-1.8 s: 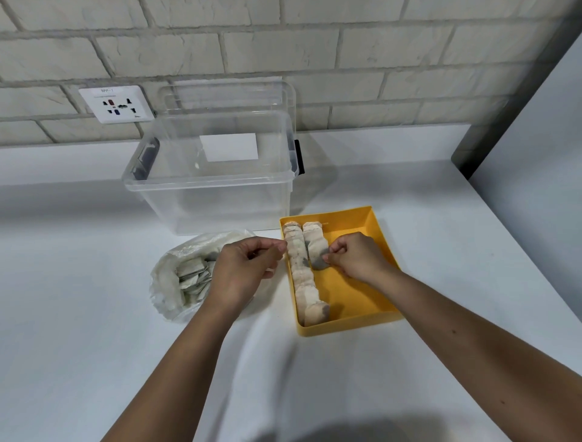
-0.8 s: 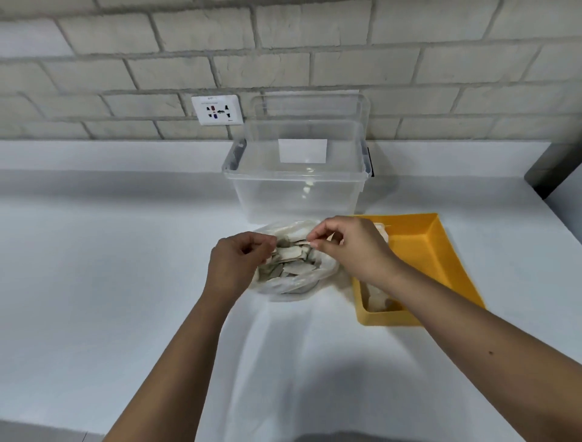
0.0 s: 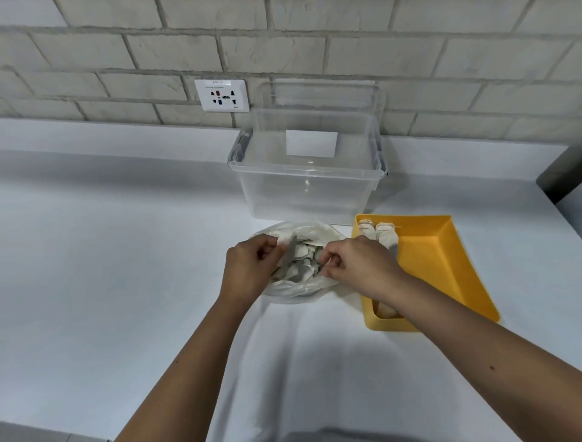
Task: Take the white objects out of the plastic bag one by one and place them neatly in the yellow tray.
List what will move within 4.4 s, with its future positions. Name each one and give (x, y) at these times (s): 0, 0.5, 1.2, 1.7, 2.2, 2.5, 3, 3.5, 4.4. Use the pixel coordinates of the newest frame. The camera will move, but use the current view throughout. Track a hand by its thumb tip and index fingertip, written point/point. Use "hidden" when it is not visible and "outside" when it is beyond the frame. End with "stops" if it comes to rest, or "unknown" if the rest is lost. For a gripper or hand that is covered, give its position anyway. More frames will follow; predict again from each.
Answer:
white sachet: (286, 250) (272, 246) (281, 245) hidden hidden hidden hidden hidden hidden
white sachet: hidden (295, 253) (308, 259) (304, 260) (268, 250) (263, 247) hidden hidden hidden
white sachet: hidden hidden hidden hidden hidden hidden (290, 239) (282, 242) (266, 241)
left hand: (283, 243)/(281, 250) (266, 241)/(268, 243) (277, 238)/(279, 244) (291, 245)/(300, 252) (258, 236)/(259, 237) (257, 237)/(259, 240) (268, 236)/(273, 238) (273, 233)/(273, 238) (253, 233)/(258, 236)
right hand: (323, 268)/(319, 262) (318, 270)/(303, 270) (306, 239)/(298, 235) (294, 239)/(283, 219) (293, 258)/(289, 253) (294, 270)/(289, 267) (303, 239)/(303, 238) (295, 238)/(294, 244) (303, 230)/(302, 232)

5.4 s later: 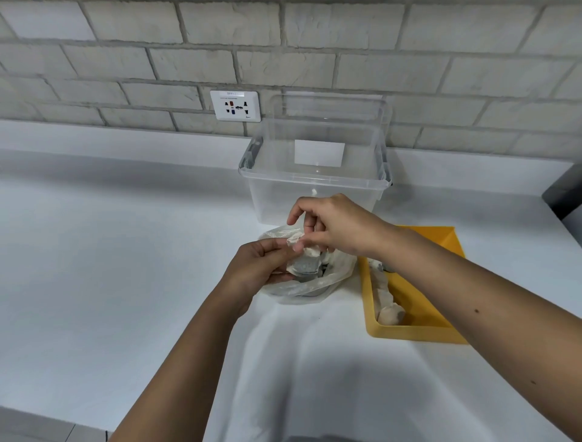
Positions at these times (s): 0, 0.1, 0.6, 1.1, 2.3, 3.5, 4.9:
white sachet: (306, 259) (301, 259) (273, 252) (282, 248) (370, 252) (396, 257) (391, 271)
white sachet: hidden hidden hidden (316, 239) (406, 277) hidden (392, 250)
left hand: (301, 247)/(303, 249) (297, 251)/(295, 254) (267, 244)/(266, 248) (277, 241)/(276, 245) (364, 241)/(364, 244) (384, 247)/(383, 249) (362, 242)/(363, 242)
right hand: (297, 243)/(292, 225) (294, 240)/(291, 225) (317, 253)/(313, 253) (321, 233)/(322, 235) (411, 270)/(418, 272) (400, 245)/(404, 243) (395, 257)/(402, 256)

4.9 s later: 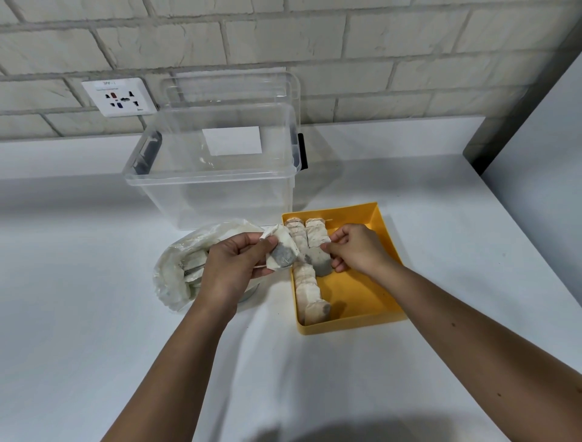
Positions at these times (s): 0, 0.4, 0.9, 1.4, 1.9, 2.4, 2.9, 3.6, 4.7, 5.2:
white sachet: hidden hidden hidden hidden hidden hidden hidden (277, 244) (322, 253) (325, 269)
white sachet: hidden hidden hidden hidden (279, 241) (279, 242) (291, 244) (326, 273) hidden (320, 252)
white sachet: (282, 248) (282, 248) (296, 258) (311, 248) (332, 262) (319, 259) (317, 260) (317, 260) hidden hidden
left hand: (274, 240)/(276, 239) (273, 240)/(275, 239) (292, 242)/(290, 246) (299, 256)/(297, 240) (275, 248)/(276, 237) (275, 249)/(276, 241) (285, 248)/(284, 244) (274, 242)/(275, 242) (290, 250)/(293, 248) (276, 269)/(280, 260)
right hand: (322, 245)/(330, 242) (322, 238)/(329, 237) (296, 250)/(306, 242) (317, 239)/(316, 221) (338, 258)/(339, 254) (326, 253)/(329, 252) (306, 233)/(309, 233) (325, 266)/(333, 263) (323, 258)/(332, 256) (323, 277)/(335, 268)

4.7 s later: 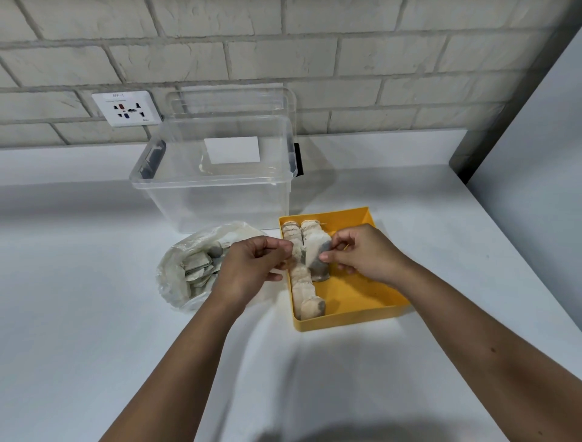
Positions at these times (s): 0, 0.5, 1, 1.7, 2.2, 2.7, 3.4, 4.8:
white sachet: (317, 252) (320, 270) stops
white sachet: hidden hidden hidden hidden hidden (219, 277) (204, 260) (209, 275)
left hand: (287, 249)/(290, 247) (273, 268)/(277, 259) (286, 284)/(285, 271) (280, 289)/(284, 275) (201, 255)/(200, 247) (191, 288)/(206, 270) (204, 267)/(200, 248) (195, 252)/(204, 258)
right hand: (318, 258)/(327, 256) (318, 277)/(330, 269) (314, 315)/(314, 302) (301, 301)/(314, 284) (261, 259)/(269, 252) (230, 281)/(231, 272) (221, 254)/(219, 249) (200, 269)/(187, 248)

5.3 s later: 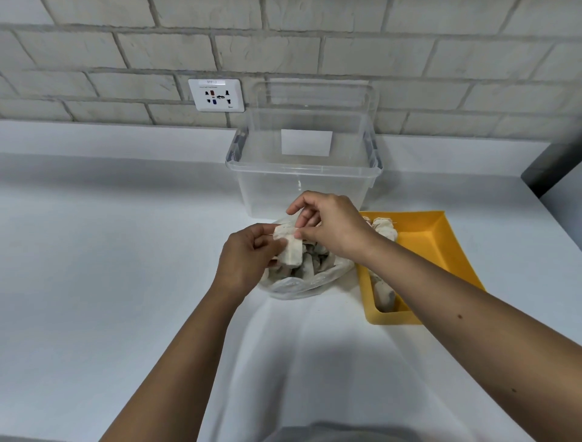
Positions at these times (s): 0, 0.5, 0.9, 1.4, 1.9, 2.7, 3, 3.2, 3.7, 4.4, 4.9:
white sachet: (288, 246) (268, 242) (269, 242) hidden hidden hidden hidden hidden hidden hidden hidden
white sachet: hidden hidden (297, 248) (304, 251) (293, 250) (269, 250) hidden hidden hidden hidden hidden
white sachet: hidden hidden hidden hidden hidden hidden (292, 246) (290, 243) (280, 246) (275, 247) (316, 246)
white sachet: hidden hidden hidden hidden hidden hidden hidden hidden hidden (303, 257) (379, 230)
left hand: (282, 241)/(284, 231) (259, 234)/(264, 231) (258, 233)/(262, 231) (293, 239)/(302, 240) (291, 240)/(293, 239) (257, 237)/(262, 243) (275, 240)/(282, 247) (276, 239)/(284, 248) (271, 232)/(271, 238) (267, 231)/(267, 235) (307, 227)/(307, 227)
right hand: (297, 234)/(292, 216) (305, 252)/(299, 250) (303, 241)/(306, 239) (303, 241)/(294, 228) (296, 244)/(281, 204) (311, 244)/(313, 248) (307, 234)/(310, 235) (299, 245)/(301, 246) (309, 232)/(299, 232) (301, 258)/(304, 253) (382, 222)/(386, 218)

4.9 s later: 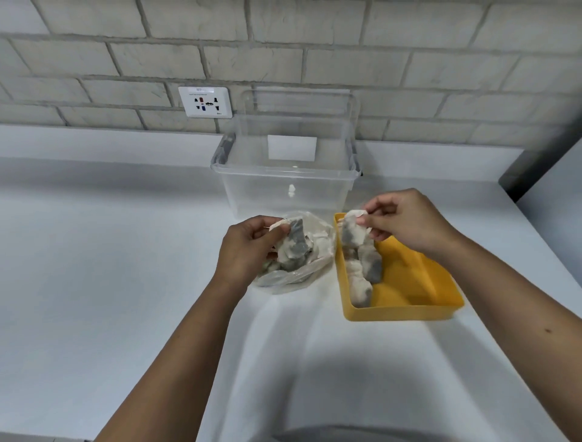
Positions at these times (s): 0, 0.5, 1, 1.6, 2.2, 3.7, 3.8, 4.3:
white sachet: hidden hidden hidden hidden (353, 253) (377, 253) (377, 252) (388, 291)
white sachet: (293, 242) (380, 245) (388, 241) (421, 248) (439, 256) (443, 273) stops
white sachet: (355, 229) (404, 277) (402, 267) (448, 257) stops
left hand: (287, 226)/(287, 225) (334, 235)/(337, 234) (337, 239)/(339, 239) (361, 246)/(360, 246) (346, 238)/(349, 238) (366, 240)/(365, 241) (365, 238)/(366, 240) (342, 232)/(342, 235)
right hand: (358, 221)/(362, 217) (380, 271)/(385, 269) (372, 265)/(380, 258) (382, 238)/(383, 233) (405, 249)/(406, 250) (384, 243)/(387, 240) (387, 240)/(389, 236) (389, 279)/(393, 281)

